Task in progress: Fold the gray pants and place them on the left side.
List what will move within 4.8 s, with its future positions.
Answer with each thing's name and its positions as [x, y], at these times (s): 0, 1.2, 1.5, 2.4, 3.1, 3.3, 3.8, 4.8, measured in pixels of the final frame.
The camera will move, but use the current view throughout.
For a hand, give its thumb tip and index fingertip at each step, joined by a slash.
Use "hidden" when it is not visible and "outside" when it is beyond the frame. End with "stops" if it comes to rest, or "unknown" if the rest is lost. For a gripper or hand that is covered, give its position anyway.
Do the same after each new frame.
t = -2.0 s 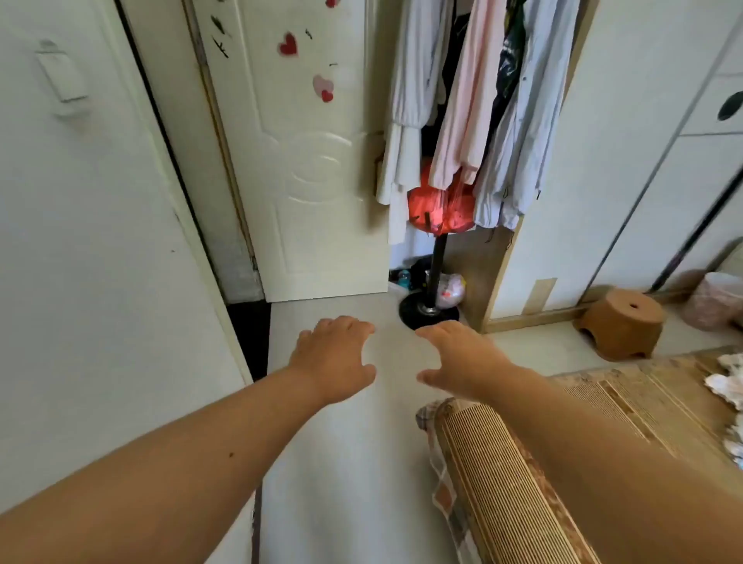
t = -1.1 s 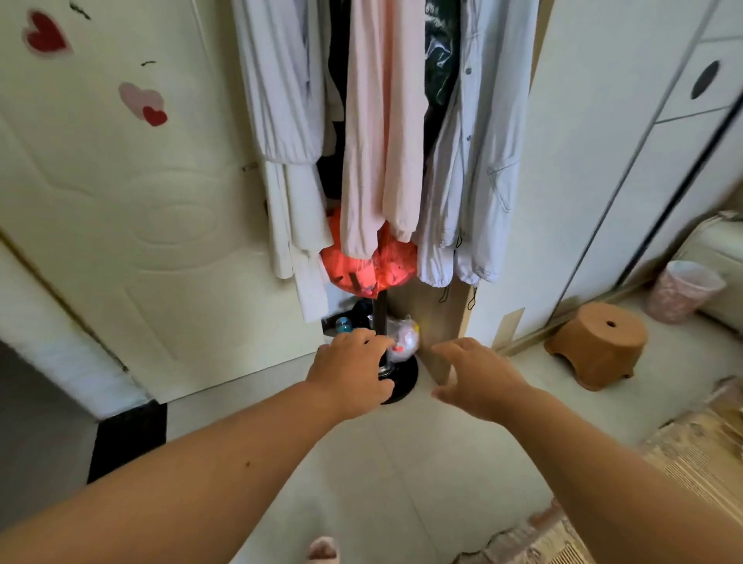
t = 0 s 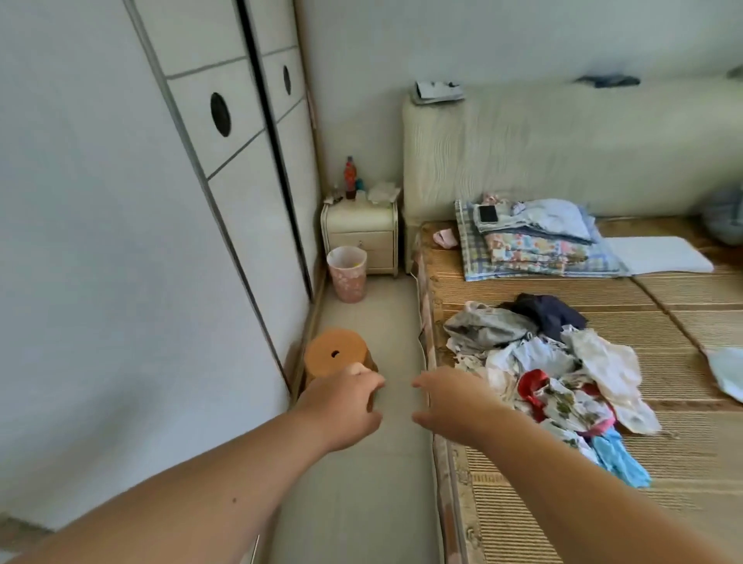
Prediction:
gray floral pants: [485, 328] [485, 328] [485, 328] [485, 328] [485, 328] [485, 328] [485, 328] [493, 353]
black dotted pants: [546, 313] [546, 313] [546, 313] [546, 313] [546, 313] [546, 313] [546, 313] [541, 333]
pile of mixed clothes: [563, 390] [563, 390] [563, 390] [563, 390] [563, 390] [563, 390] [563, 390] [535, 348]
left hand: [385, 407]/[387, 375] [494, 236]/[503, 232] [519, 229]/[534, 227] [547, 282]/[568, 279] [504, 290]/[523, 280] [471, 285]/[490, 275] [480, 294]/[502, 282] [500, 341]/[535, 347]
right hand: [411, 408]/[407, 376] [511, 248]/[522, 242] [540, 239]/[553, 236] [547, 292]/[574, 294] [509, 291]/[532, 286] [479, 290]/[500, 281] [463, 305]/[492, 284] [508, 362]/[545, 356]

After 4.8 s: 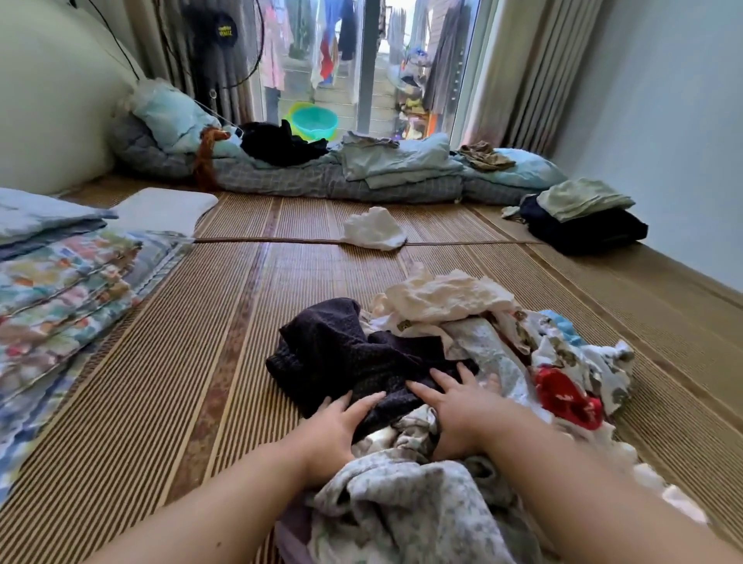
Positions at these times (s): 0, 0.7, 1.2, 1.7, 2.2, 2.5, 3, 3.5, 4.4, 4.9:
gray floral pants: [412, 500] [674, 561] outside outside hidden outside outside outside outside outside
black dotted pants: [354, 361] [570, 397] [702, 559] stops
pile of mixed clothes: [505, 355] outside hidden hidden hidden hidden hidden hidden hidden hidden
left hand: [398, 462]/[387, 385] [615, 500]/[575, 417] [641, 527]/[607, 421] outside/[621, 479] outside/[155, 527] [148, 504]/[145, 476] [129, 480]/[139, 411] [105, 405]/[120, 333] [260, 560]/[244, 500] outside
right hand: [423, 461]/[407, 373] [649, 495]/[604, 393] outside/[718, 472] outside [589, 253]/[604, 261] [333, 503]/[364, 431] outside [347, 403]/[323, 415] [448, 451]/[411, 419] outside/[328, 535]

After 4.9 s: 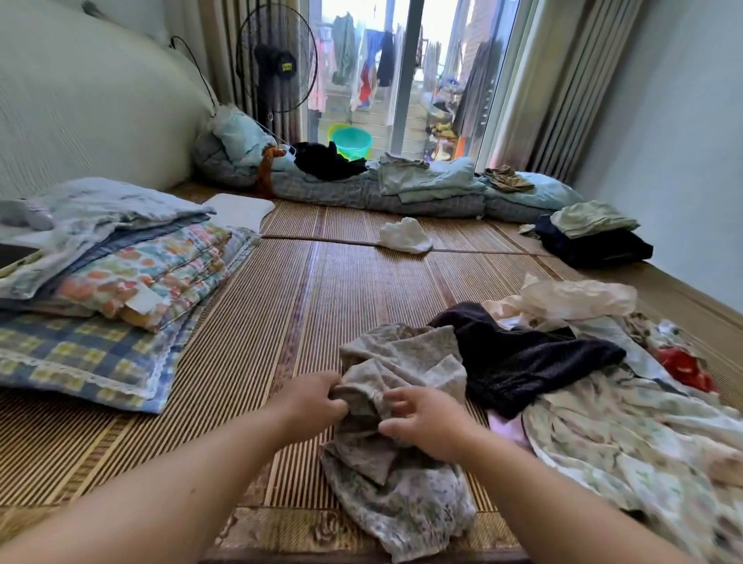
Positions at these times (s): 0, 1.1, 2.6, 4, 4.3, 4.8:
gray floral pants: [397, 436] [429, 203] [393, 239] [363, 284] [364, 379] [364, 413]
left hand: [345, 403]/[344, 405] outside outside [316, 280]/[323, 284] [319, 449]/[322, 456] [317, 372]/[326, 355]
right hand: [375, 428]/[378, 399] outside outside [388, 306]/[378, 300] [402, 453]/[404, 465] [405, 384]/[407, 374]

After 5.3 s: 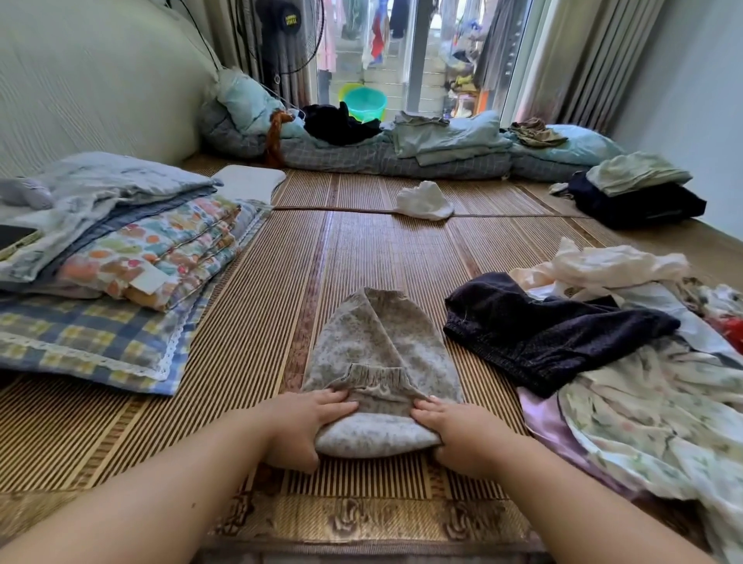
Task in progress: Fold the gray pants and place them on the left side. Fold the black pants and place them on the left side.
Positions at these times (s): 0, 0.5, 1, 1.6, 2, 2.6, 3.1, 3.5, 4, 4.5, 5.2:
gray floral pants: [378, 378] [389, 417] [374, 372] [306, 284] [302, 270] [316, 292] [269, 276] [263, 294] stops
black dotted pants: [546, 329] [546, 329] [546, 329] [546, 329] [546, 329] [546, 329] [552, 336] [521, 299] [470, 294] [408, 259] [430, 217]
left hand: [313, 454]/[362, 397] [307, 400]/[326, 415] [378, 411]/[375, 356] [316, 323]/[305, 283] [314, 313]/[300, 275] [364, 335]/[350, 301] [321, 330]/[320, 284] [511, 290]/[499, 184] [572, 176]/[567, 137] [443, 52]/[377, 8] outside
right hand: [433, 444]/[405, 404] [456, 397]/[442, 396] [388, 414]/[393, 365] [316, 323]/[324, 283] [326, 307]/[338, 276] [465, 353]/[469, 323] [509, 354]/[503, 348] [535, 231]/[522, 237] [608, 77]/[583, 58] [651, 57]/[626, 59] outside

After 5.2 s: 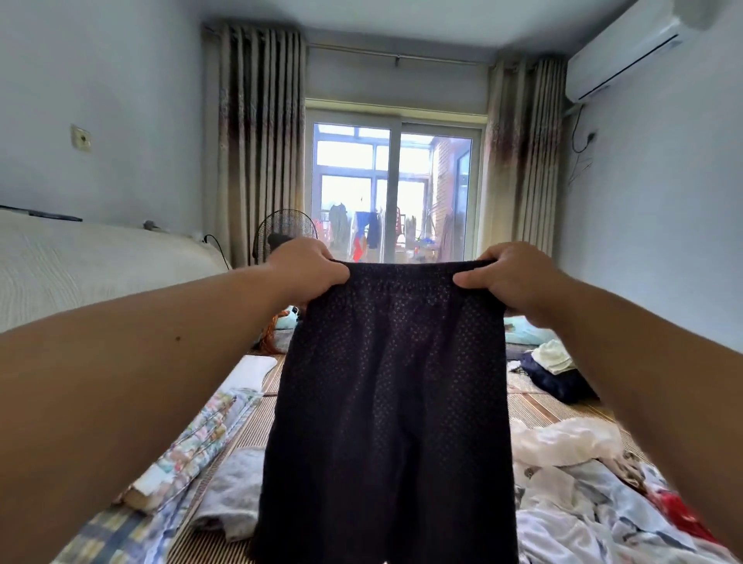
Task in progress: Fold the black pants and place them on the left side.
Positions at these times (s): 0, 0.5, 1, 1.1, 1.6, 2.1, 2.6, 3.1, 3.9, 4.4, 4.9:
black dotted pants: [392, 413] [392, 449] [418, 440] [414, 432] [406, 388] [438, 400] [415, 427] [372, 362] outside outside outside
left hand: [346, 273]/[338, 277] [422, 255]/[414, 296] [369, 341]/[386, 337] [371, 331]/[387, 332] [387, 375]/[391, 367] [371, 558]/[386, 552] [393, 343]/[391, 338] [389, 317]/[380, 283] outside outside outside
right hand: [452, 280]/[466, 278] [392, 297]/[394, 300] [422, 323]/[410, 309] [423, 314]/[417, 303] [424, 285]/[417, 277] [445, 266]/[437, 259] [419, 315]/[415, 310] [410, 296]/[412, 289] outside outside outside

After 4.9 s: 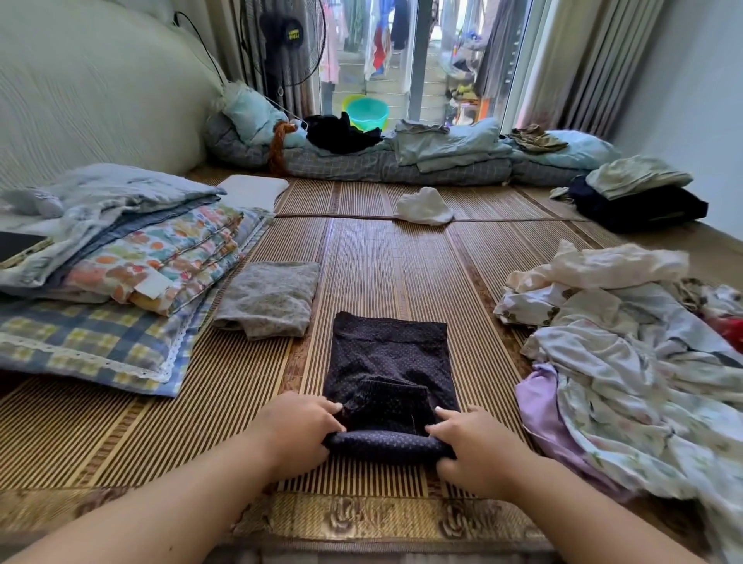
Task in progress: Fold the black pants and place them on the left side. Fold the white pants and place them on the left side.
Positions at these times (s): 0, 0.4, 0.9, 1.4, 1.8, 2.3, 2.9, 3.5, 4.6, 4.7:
black dotted pants: [389, 390] [389, 413] [383, 404] [386, 404] [306, 282] [273, 293] [279, 288] stops
white patterned pants: [586, 334] [586, 334] [586, 334] [586, 334] [586, 334] [586, 334] [586, 334] [577, 349] [430, 317] [390, 321]
left hand: [328, 439]/[356, 421] [335, 364]/[343, 389] [357, 383]/[315, 359] [349, 400]/[341, 350] [274, 296]/[276, 263] [259, 296]/[242, 278] [449, 361]/[447, 313] [607, 463]/[602, 416] [480, 118]/[450, 133] [488, 132]/[452, 139]
right hand: [436, 457]/[427, 441] [435, 364]/[427, 349] [410, 392]/[436, 359] [410, 400]/[428, 361] [338, 273]/[330, 242] [296, 289]/[297, 269] [432, 353]/[435, 297] [615, 399]/[607, 378] [488, 163]/[497, 152] [448, 187]/[452, 185]

